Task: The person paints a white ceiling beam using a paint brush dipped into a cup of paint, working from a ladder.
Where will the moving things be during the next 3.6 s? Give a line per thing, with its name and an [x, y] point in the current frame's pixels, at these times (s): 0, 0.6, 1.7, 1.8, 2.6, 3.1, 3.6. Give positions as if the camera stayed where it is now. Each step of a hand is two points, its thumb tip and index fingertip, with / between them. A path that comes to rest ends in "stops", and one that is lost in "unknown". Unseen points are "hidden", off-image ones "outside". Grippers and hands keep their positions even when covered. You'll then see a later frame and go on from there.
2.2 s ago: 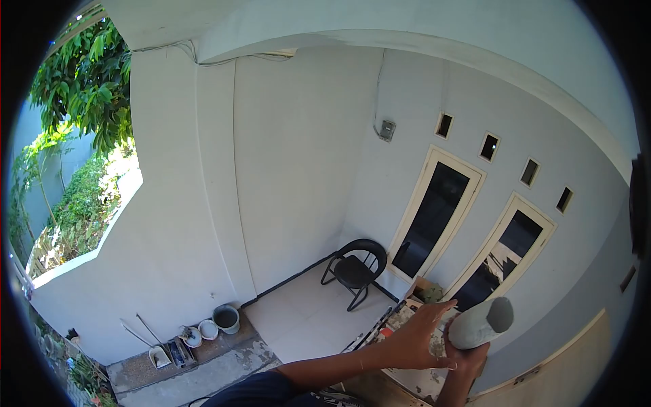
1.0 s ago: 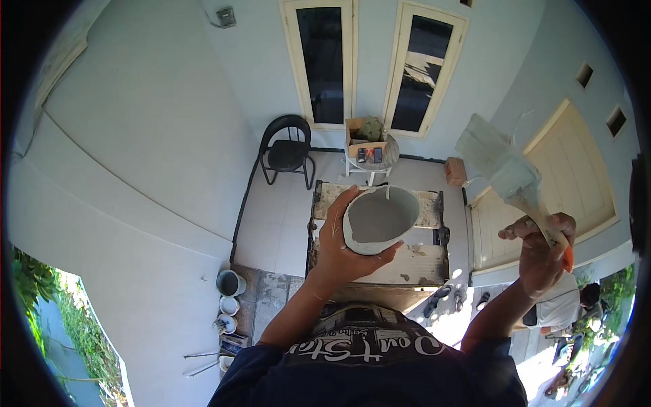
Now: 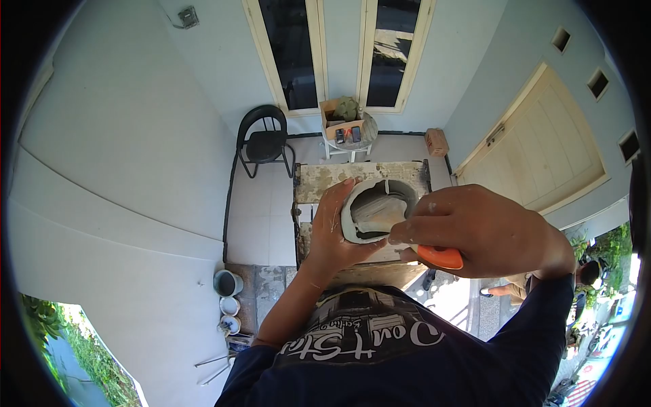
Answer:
paint cup: [376, 210] [349, 198] [349, 197] [351, 197] [336, 188] [349, 190] [342, 186]
paint brush with orange-tipped handle: [400, 226] [402, 215] [410, 213] [414, 212] [398, 204] [406, 207] [398, 174]
left hand: [386, 237]/[351, 180] [377, 221]/[324, 171] [374, 222]/[325, 172] [374, 223]/[327, 173] [361, 210]/[312, 167] [370, 215]/[321, 168] [364, 201]/[313, 165]
right hand: [431, 257]/[399, 240] [446, 257]/[425, 243] [456, 245]/[438, 231] [465, 243]/[445, 229] [439, 256]/[430, 239] [468, 239]/[442, 231] [436, 217]/[404, 201]

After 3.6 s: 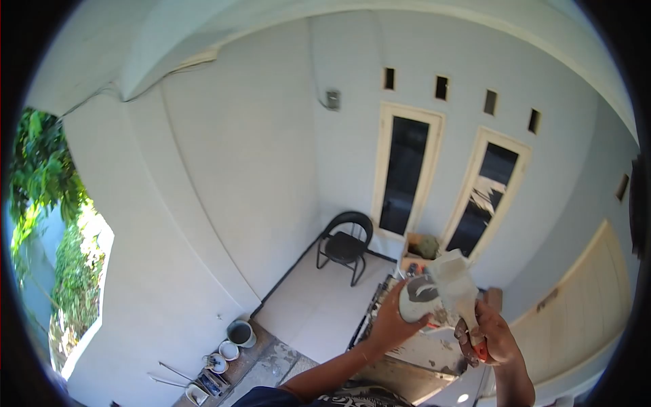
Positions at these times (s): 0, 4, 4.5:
paint brush with orange-tipped handle: [460, 297] [240, 72] [200, 86]
right hand: [472, 326]/[457, 314] [222, 84]/[221, 88] [185, 99]/[186, 102]

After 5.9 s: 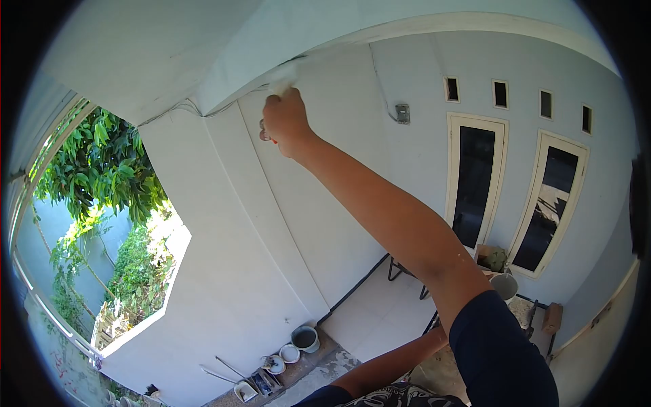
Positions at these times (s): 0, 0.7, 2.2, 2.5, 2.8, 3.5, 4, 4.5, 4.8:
paint cup: hidden [508, 283] hidden [482, 304] [511, 281] [495, 295] [484, 304] [494, 296] [496, 298]
paint brush with orange-tipped handle: [280, 90] [284, 105] [336, 78] [382, 70] [357, 72] [326, 69] [361, 60] [356, 62] [370, 88]
right hand: [268, 105]/[271, 104] [279, 124]/[279, 131] [344, 96]/[356, 95] [382, 82]/[390, 83] [349, 77]/[346, 89] [312, 78]/[310, 84] [353, 71]/[358, 76] [351, 62]/[355, 75] [370, 84]/[367, 96]

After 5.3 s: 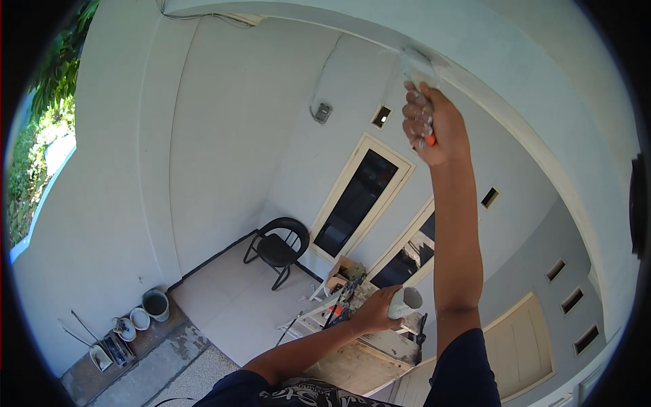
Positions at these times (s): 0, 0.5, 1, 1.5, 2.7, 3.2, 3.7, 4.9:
paint brush with orange-tipped handle: [422, 83] [428, 75] [419, 62] [424, 59] [421, 77] [446, 77] [453, 105] [466, 96]
right hand: [423, 85]/[409, 88] [430, 79]/[414, 83] [423, 59]/[413, 65] [432, 60]/[424, 64] [423, 76]/[409, 76] [445, 81]/[434, 86] [453, 110]/[441, 112] [459, 103]/[468, 112]

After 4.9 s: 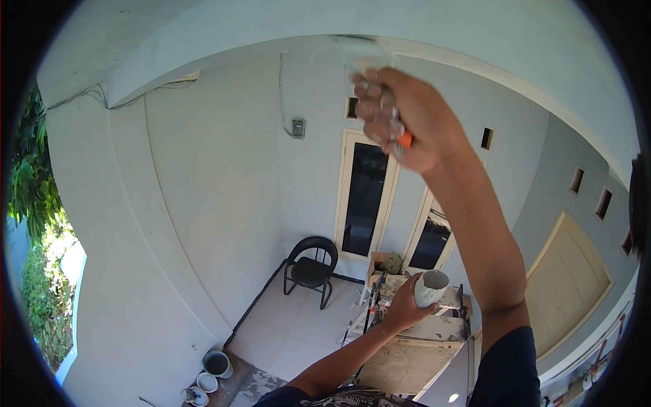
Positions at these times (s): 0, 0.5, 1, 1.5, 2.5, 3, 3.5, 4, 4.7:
paint brush with orange-tipped handle: [372, 71] [375, 69] [374, 89] [378, 75] [368, 66] [386, 92] [373, 72] [405, 181] [465, 276]
right hand: [371, 82]/[381, 89] [371, 75]/[376, 87] [371, 95]/[359, 106] [377, 75]/[359, 89] [370, 80]/[380, 84] [385, 102]/[393, 105] [372, 76]/[378, 80] [418, 191]/[423, 194] [469, 293]/[460, 293]

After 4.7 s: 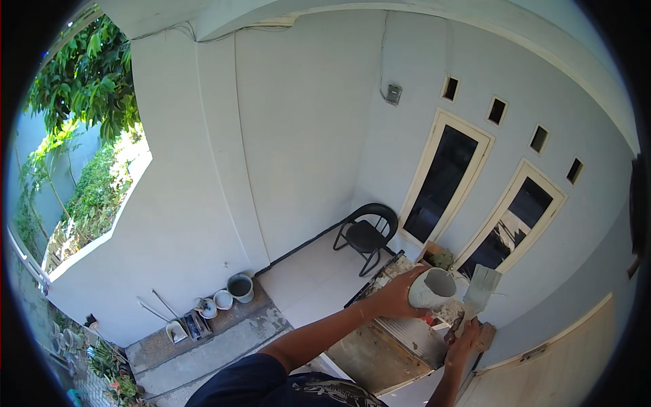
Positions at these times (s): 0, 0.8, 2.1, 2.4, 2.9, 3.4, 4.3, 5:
paint brush with orange-tipped handle: [476, 298] [497, 233] [383, 44] [433, 41] [441, 44] [437, 51] [413, 27] [426, 57]
right hand: [470, 319]/[461, 313] [499, 260]/[492, 260] [398, 61]/[399, 54] [453, 61]/[450, 57] [459, 59]/[458, 58] [438, 63]/[443, 68] [417, 43]/[426, 52] [427, 66]/[435, 79]

